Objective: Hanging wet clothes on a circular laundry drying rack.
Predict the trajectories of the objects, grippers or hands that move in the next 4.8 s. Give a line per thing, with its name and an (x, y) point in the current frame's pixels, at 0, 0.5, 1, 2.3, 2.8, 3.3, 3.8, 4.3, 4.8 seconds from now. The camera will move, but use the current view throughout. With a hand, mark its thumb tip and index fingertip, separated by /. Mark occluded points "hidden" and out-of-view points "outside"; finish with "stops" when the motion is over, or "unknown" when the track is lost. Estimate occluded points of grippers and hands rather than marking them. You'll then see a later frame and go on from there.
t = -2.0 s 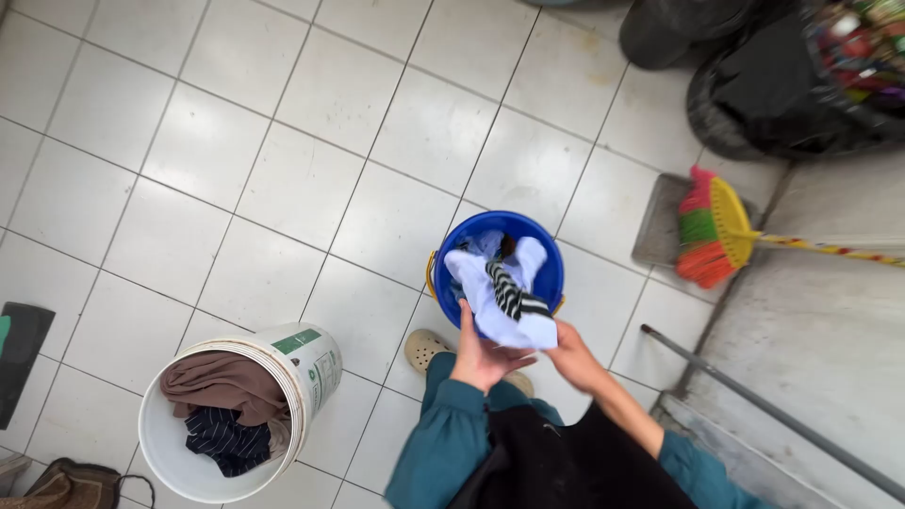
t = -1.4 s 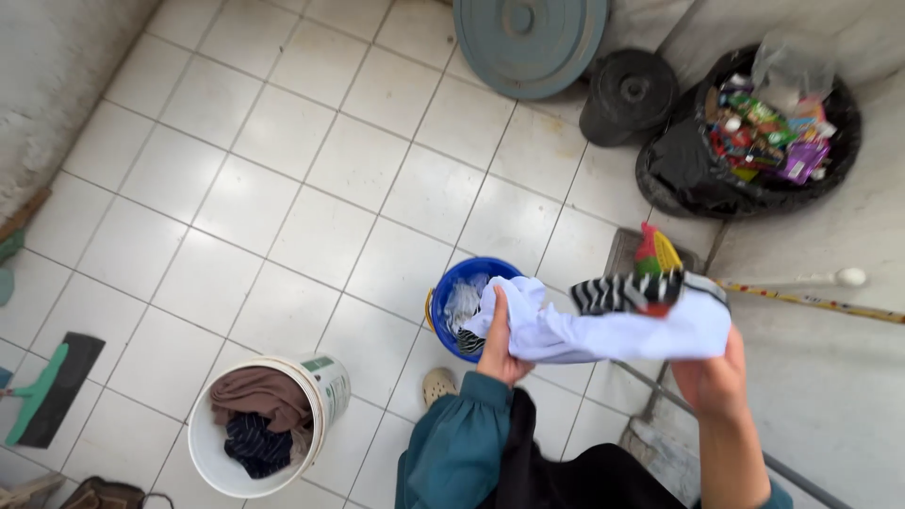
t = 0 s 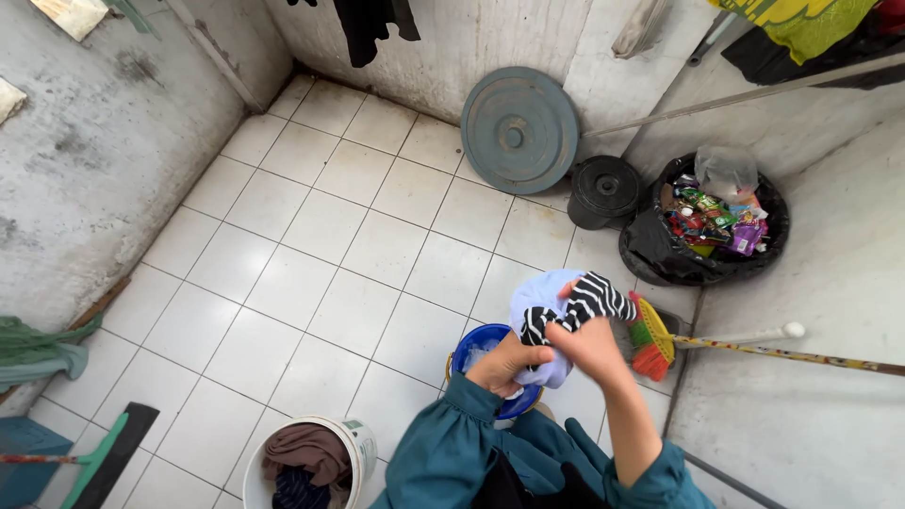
lavender shirt with striped sleeves: (559, 314) (566, 345) (572, 354) (568, 347) (639, 347) (554, 393) (581, 371) (594, 399) (565, 378)
left hand: (549, 354)/(561, 319) (546, 350)/(599, 335) (607, 387)/(588, 344) (326, 346)/(330, 347) (550, 321)/(544, 320) (591, 335)/(591, 325) (593, 370)/(582, 351) (561, 335)/(561, 331) (576, 338)/(566, 334)
right hand: (554, 324)/(564, 295) (605, 308)/(586, 325) (539, 325)/(536, 307) outside outside (595, 369)/(602, 349) (597, 339)/(594, 356) (637, 356)/(626, 348) (620, 362)/(609, 355)

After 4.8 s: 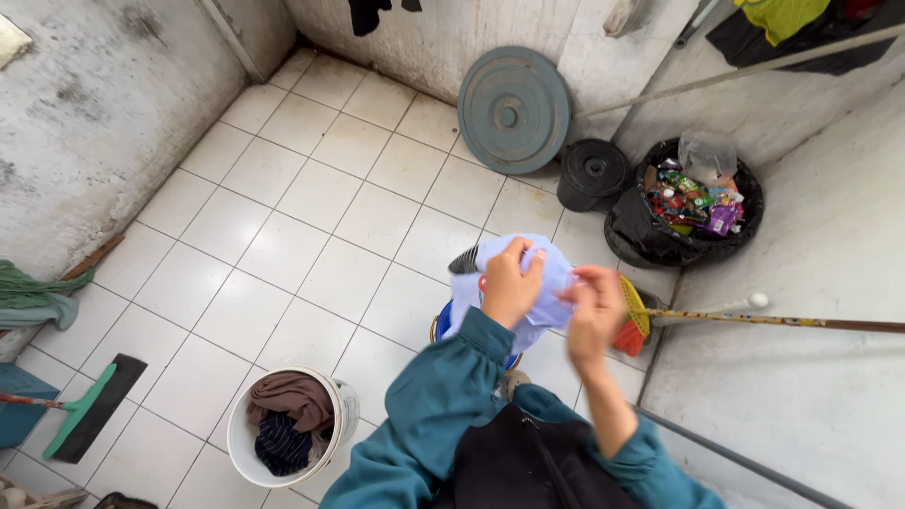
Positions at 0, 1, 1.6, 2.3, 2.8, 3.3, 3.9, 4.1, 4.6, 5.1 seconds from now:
lavender shirt with striped sleeves: (530, 290) (558, 274) (681, 378) (745, 417) (642, 229) (666, 304) outside (827, 309) (675, 331) (739, 336)
left hand: (541, 251)/(533, 251) (609, 349)/(603, 328) (616, 369)/(604, 323) (666, 272)/(686, 267) (751, 301)/(755, 289) (675, 372)/(691, 376) (668, 341)/(702, 334) (692, 301)/(697, 281) (674, 244)/(675, 246) (625, 206)/(646, 219)
right hand: (579, 277)/(570, 272) (507, 280)/(503, 259) (636, 372)/(614, 328) outside (814, 416)/(819, 396) (641, 336)/(662, 322) (553, 284)/(566, 267) (544, 283)/(554, 267) (683, 337)/(674, 307) outside

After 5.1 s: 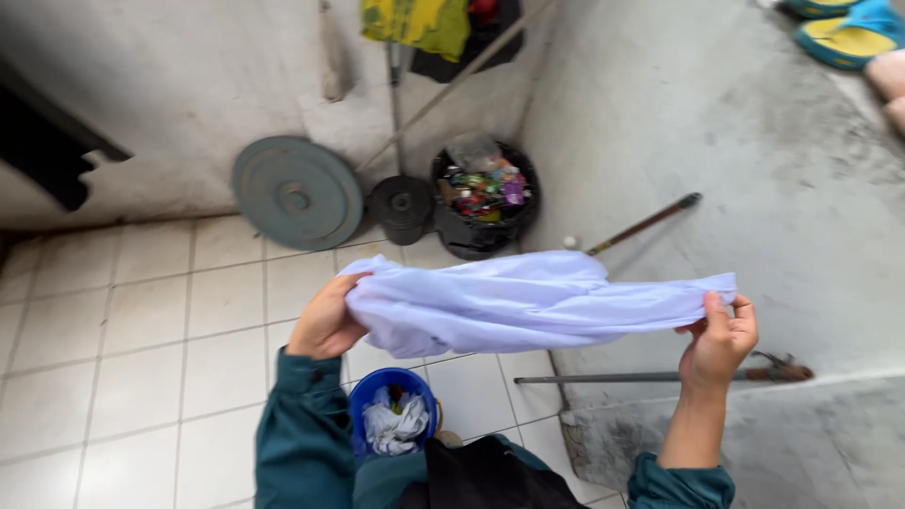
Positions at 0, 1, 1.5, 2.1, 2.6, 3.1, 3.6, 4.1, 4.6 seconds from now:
lavender shirt with striped sleeves: (509, 304) (422, 300) (443, 311) (475, 330) (464, 359) (489, 315) (354, 326) (342, 296) (209, 336)
left hand: (370, 268)/(393, 266) (408, 324)/(412, 310) (488, 337)/(487, 323) (545, 387)/(544, 379) (426, 305)/(417, 302) (391, 326)/(396, 326) (401, 288)/(400, 263) (229, 311)/(232, 280) (182, 284)/(183, 269)
right hand: (710, 297)/(717, 293) (427, 296)/(423, 289) (465, 290)/(442, 278) (453, 332)/(435, 295) (470, 340)/(461, 310) (678, 235)/(664, 215) (479, 314)/(467, 329) (497, 227)/(493, 229) (400, 279)/(394, 284)

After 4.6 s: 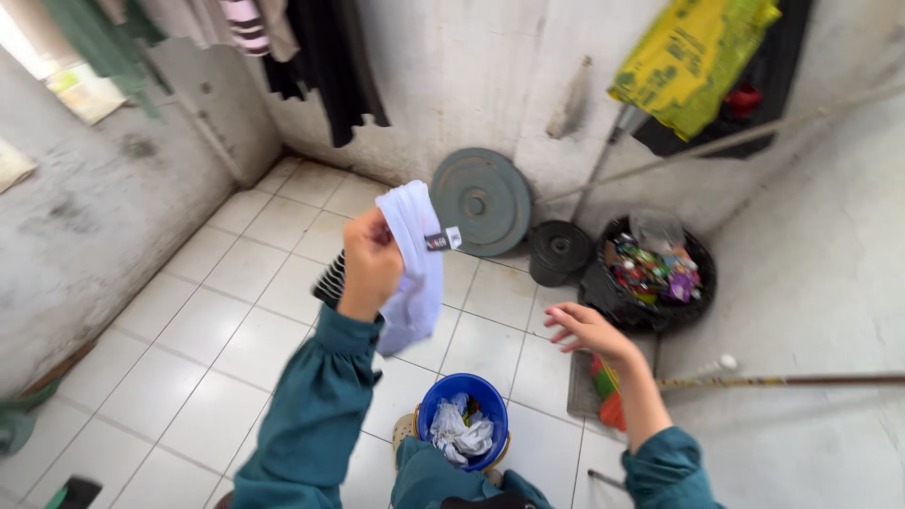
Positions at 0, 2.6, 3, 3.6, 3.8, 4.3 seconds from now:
lavender shirt with striped sleeves: (407, 269) outside outside outside outside outside

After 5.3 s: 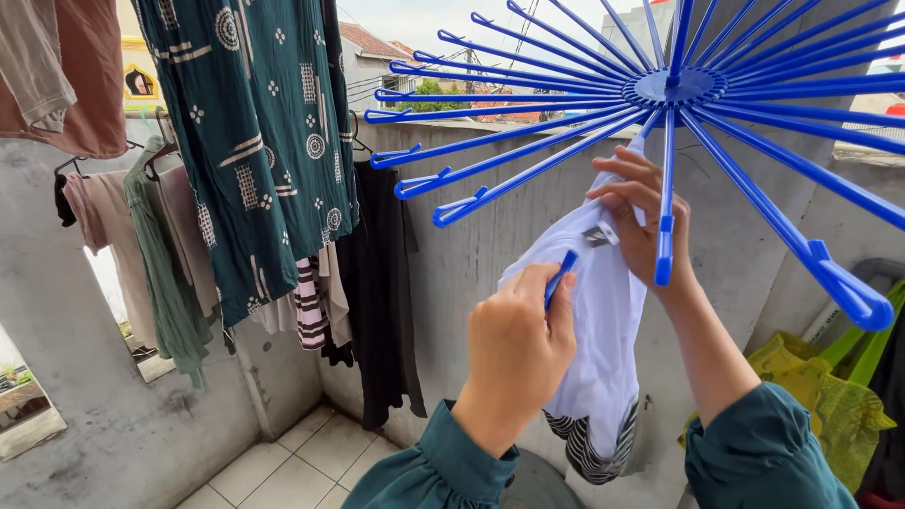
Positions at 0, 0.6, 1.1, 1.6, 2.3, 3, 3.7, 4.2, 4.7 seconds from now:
lavender shirt with striped sleeves: (594, 325) (622, 259) (629, 372) (534, 401) hidden hidden hidden hidden hidden
left hand: (565, 282)/(557, 275) (601, 306)/(559, 253) outside/(517, 389) outside outside outside outside outside outside
right hand: (601, 202)/(590, 202) (577, 357)/(591, 338) (631, 493)/(641, 411) outside outside outside outside outside outside

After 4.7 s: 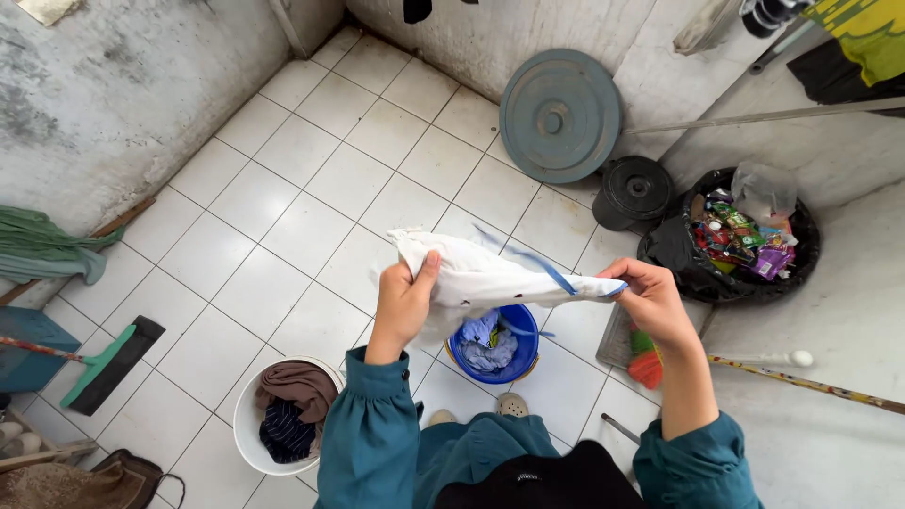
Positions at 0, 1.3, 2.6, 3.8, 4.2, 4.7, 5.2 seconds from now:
white garment with blue trim: (481, 280) (543, 349) (560, 369) (665, 348) (757, 488) outside (835, 467)
left hand: (437, 254)/(448, 274) (633, 422)/(636, 410) (465, 306)/(463, 303) (566, 334)/(583, 325) outside (729, 415)/(737, 419) (800, 454)/(859, 405)
right hand: (608, 287)/(600, 281) (569, 275)/(584, 278) (675, 323)/(639, 314) (795, 331)/(808, 307) (789, 501)/(790, 471) outside outside

